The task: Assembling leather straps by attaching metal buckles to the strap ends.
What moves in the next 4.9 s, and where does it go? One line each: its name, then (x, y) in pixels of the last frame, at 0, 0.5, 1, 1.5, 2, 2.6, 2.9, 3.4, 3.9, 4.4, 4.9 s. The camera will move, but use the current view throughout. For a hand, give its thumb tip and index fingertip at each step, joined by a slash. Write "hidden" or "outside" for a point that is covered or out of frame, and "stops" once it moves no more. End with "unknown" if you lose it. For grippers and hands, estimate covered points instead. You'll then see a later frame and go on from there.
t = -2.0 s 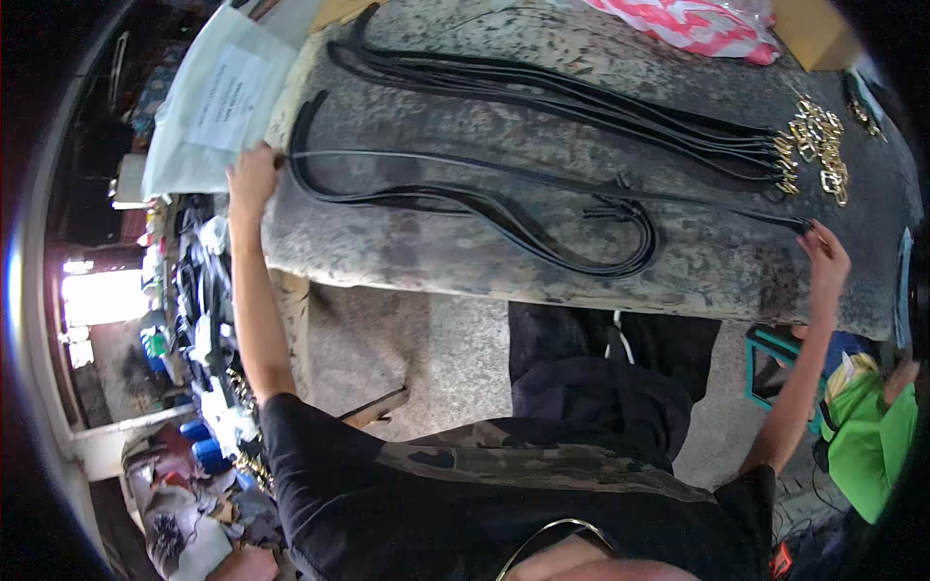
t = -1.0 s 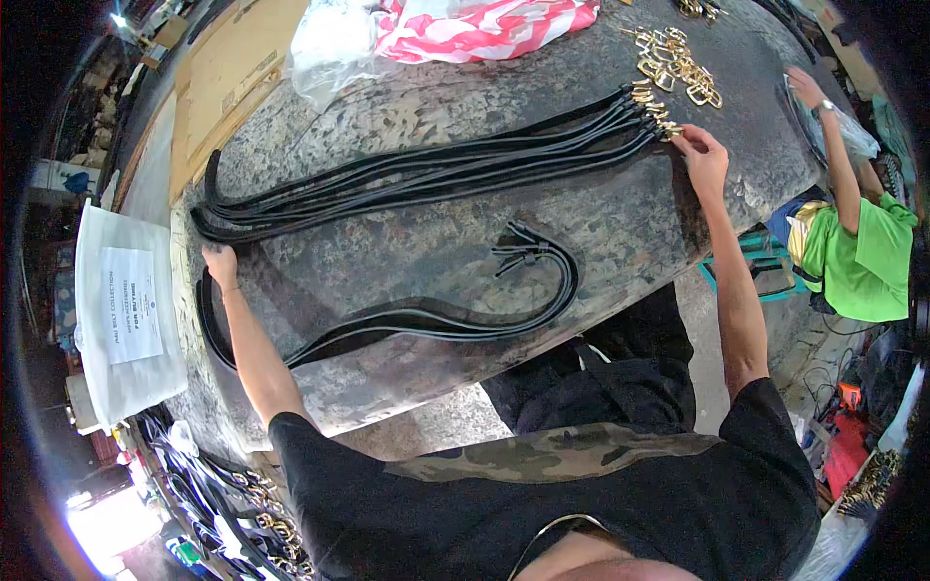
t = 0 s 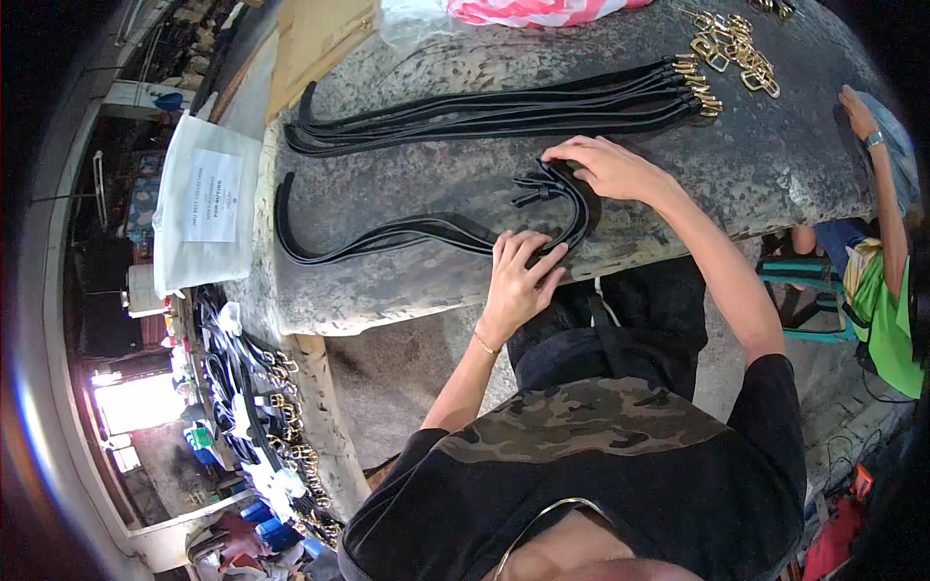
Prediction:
black leather strap: (429, 237) (447, 231) (477, 256) (473, 273) (480, 279) (481, 302) (475, 310) (474, 316) (470, 318) (469, 315) (481, 300)
left hand: (559, 272)/(563, 249) (569, 236)/(562, 208) (673, 207)/(674, 193) (641, 211)/(650, 191) (635, 212)/(638, 247) (634, 256)/(639, 279) (628, 253)/(641, 274) (625, 263)/(632, 291) (609, 288)/(633, 281) (613, 288)/(612, 267) (631, 282)/(662, 241)
right hand: (581, 170)/(549, 152) (673, 189)/(682, 188) (680, 198)/(688, 191) (681, 200)/(688, 189) (692, 174)/(683, 165) (658, 202)/(662, 206) (691, 232)/(671, 210) (691, 252)/(679, 219) (628, 271)/(656, 215) (681, 307)/(630, 240) (748, 247)/(707, 190)

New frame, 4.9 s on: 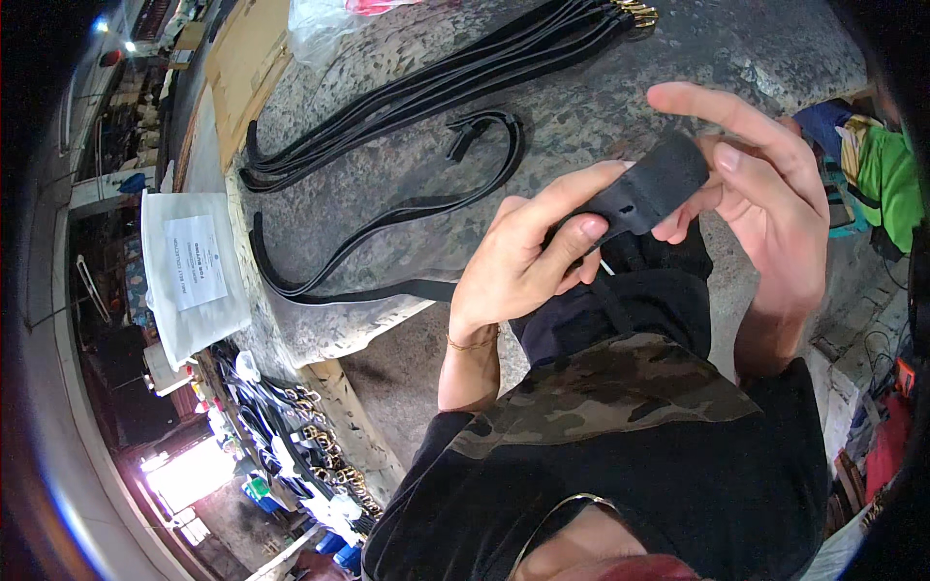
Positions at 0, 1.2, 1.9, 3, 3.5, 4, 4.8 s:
black leather strap: (429, 289) (429, 300) (404, 315) (407, 321) (414, 313) (416, 316) (427, 303)
gold metal buckle: hidden outside (636, 201) (619, 216) (589, 212) (578, 212) (621, 201)
left hand: (598, 224)/(621, 168) (600, 192)/(602, 144) (599, 182)/(634, 136) (562, 236)/(590, 232) (554, 185)/(571, 185) (542, 172)/(528, 174) (588, 207)/(583, 182)
right hand: (719, 144)/(650, 92) outside (636, 202)/(603, 152) (617, 192)/(586, 151) (621, 180)/(586, 148) (595, 195)/(586, 173) (654, 185)/(633, 166)

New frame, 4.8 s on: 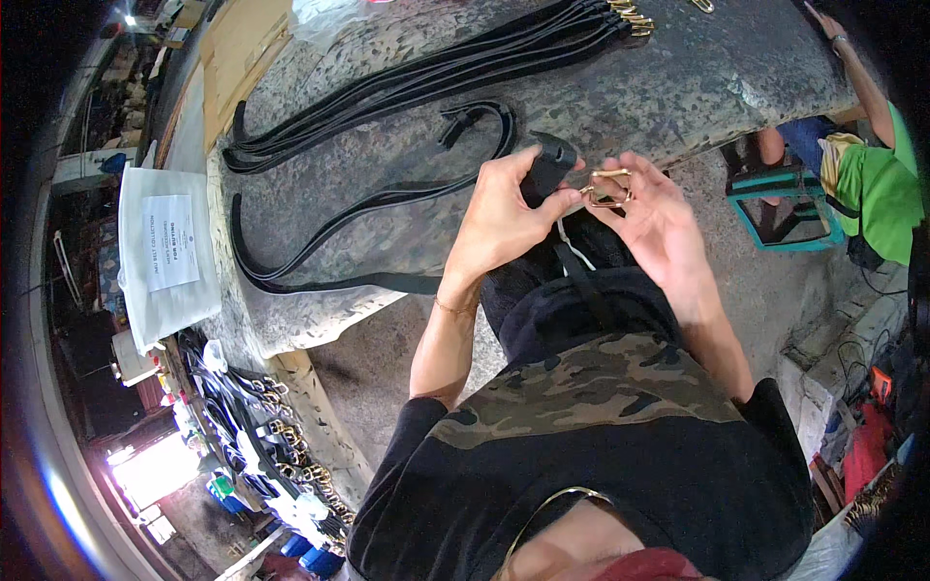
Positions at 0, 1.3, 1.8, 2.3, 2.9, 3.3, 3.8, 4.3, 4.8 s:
black leather strap: (411, 283) (416, 283) (415, 287) (408, 284) (382, 294) (372, 297) (372, 278) (359, 260) (371, 279)
gold metal buckle: (609, 189) hidden (594, 224) (604, 177) (593, 162) (577, 150) (604, 153) (636, 169) (633, 205)
left hand: (576, 195)/(573, 171) (622, 246)/(641, 176) (603, 240)/(623, 174) (584, 200)/(573, 124) (590, 192)/(579, 169) (575, 171)/(582, 169) (579, 192)/(571, 187) (540, 234)/(536, 233) (562, 234)/(567, 195)
right hand: (641, 175)/(622, 157) (606, 205)/(595, 184) (633, 201)/(605, 182) (602, 182)/(594, 170) (595, 145)/(577, 143) (584, 141)/(575, 124) (612, 145)/(601, 116) (600, 190)/(617, 179) (597, 219)/(590, 204)

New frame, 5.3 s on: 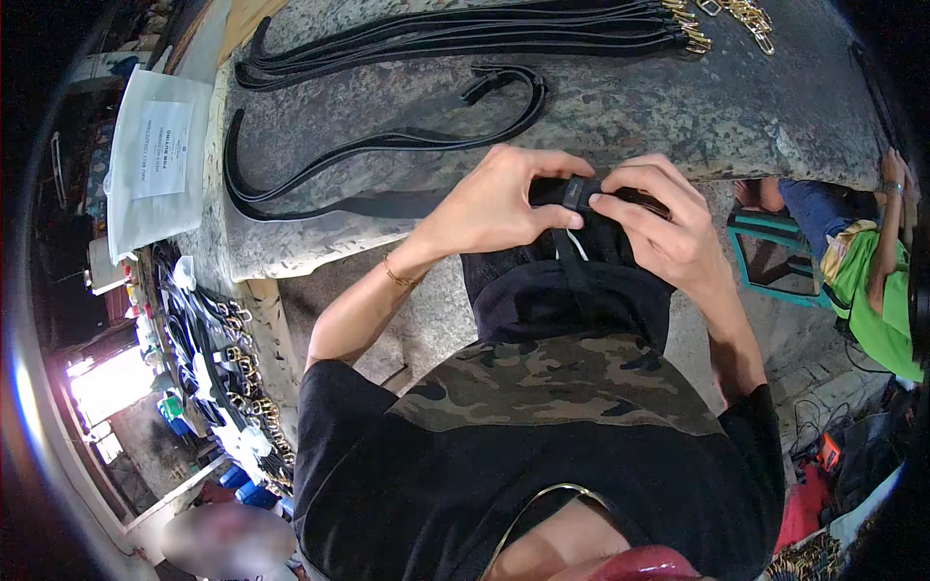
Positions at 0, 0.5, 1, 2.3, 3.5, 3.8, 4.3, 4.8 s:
black leather strap: (395, 205) (409, 214) (415, 238) (390, 251) (396, 310) (398, 328) (395, 319) (467, 208)
gold metal buckle: hidden hidden hidden (648, 192) (609, 308) (609, 334) (608, 347) (735, 151)
left hand: (575, 230)/(589, 175) (581, 229)/(588, 181) (588, 248)/(588, 185) (596, 208)/(623, 215) (564, 316)/(564, 351) (569, 327)/(568, 374) (582, 339)/(584, 371) (340, 241)/(344, 229)
right hand: (622, 220)/(606, 199) (626, 235)/(609, 210) (626, 245)/(608, 219) (614, 213)/(612, 195) (589, 325)/(591, 314) (589, 350)/(591, 345) (584, 360)/(590, 346) (708, 153)/(704, 136)

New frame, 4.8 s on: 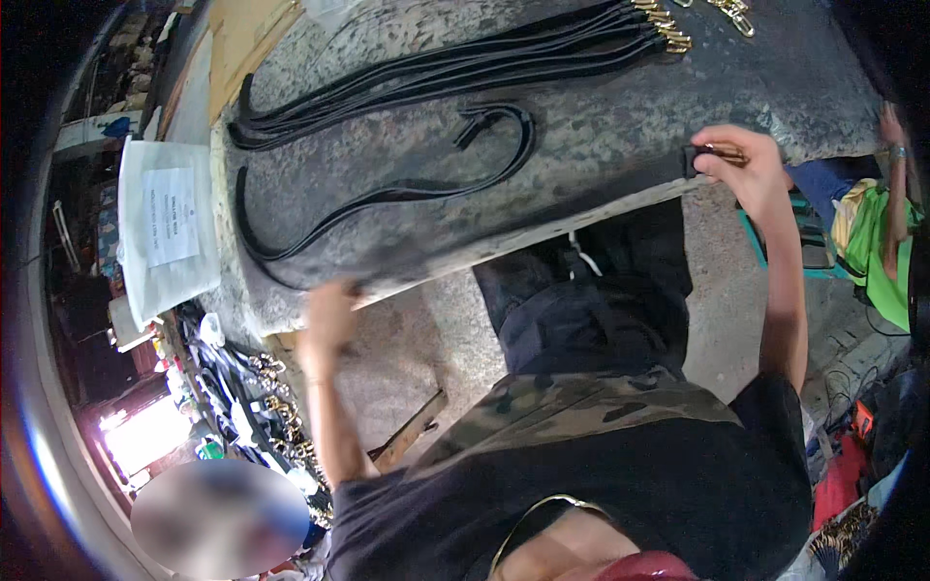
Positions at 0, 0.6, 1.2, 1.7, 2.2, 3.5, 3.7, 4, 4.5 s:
black leather strap: (472, 250) (386, 114) (393, 126) (443, 122) (465, 91) (427, 102) stops
gold metal buckle: (727, 153) (665, 102) (668, 90) (665, 92) (664, 98) (657, 59) stops
black leather strap: (389, 196) (389, 196) (389, 196) (389, 196) (389, 196) (381, 201) (382, 216) (394, 197) (411, 275)
left hand: (355, 296)/(357, 284) (224, 183)/(215, 181) (248, 170)/(239, 163) (310, 112)/(304, 88) (614, 95)/(615, 88) (492, 162)/(473, 154) (495, 193)/(487, 191) (524, 173)/(495, 150) (600, 146)/(610, 174)
right hand: (699, 160)/(693, 142) (659, 109)/(648, 97) (685, 105)/(677, 94) (675, 98)/(668, 79) (637, 92)/(629, 81) (531, 124)/(531, 108) (523, 135)/(520, 117) (580, 145)/(581, 148) (619, 121)/(622, 124)

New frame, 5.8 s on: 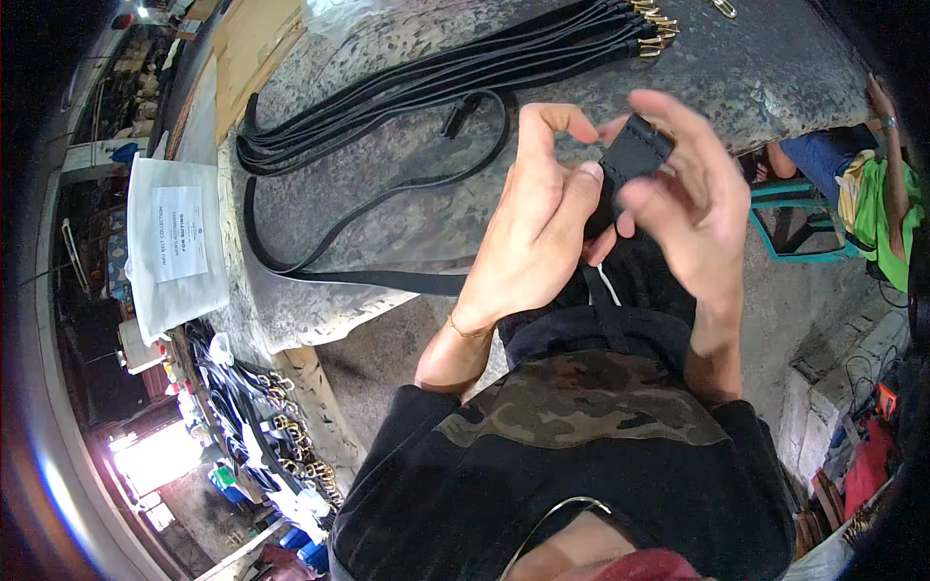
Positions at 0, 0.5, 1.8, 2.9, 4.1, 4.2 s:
black leather strap: (429, 283) (436, 287) (453, 277) (438, 281) (454, 272) (462, 267)
left hand: (589, 167)/(587, 138) (581, 178)/(581, 146) (594, 210)/(590, 165) (618, 227)/(616, 154) (631, 242)/(655, 202) (624, 240)/(651, 199)
right hand: (637, 147)/(632, 97) (681, 147)/(649, 115) (715, 162)/(665, 135) (665, 271)/(644, 193) (731, 156)/(710, 121) (740, 161)/(717, 122)

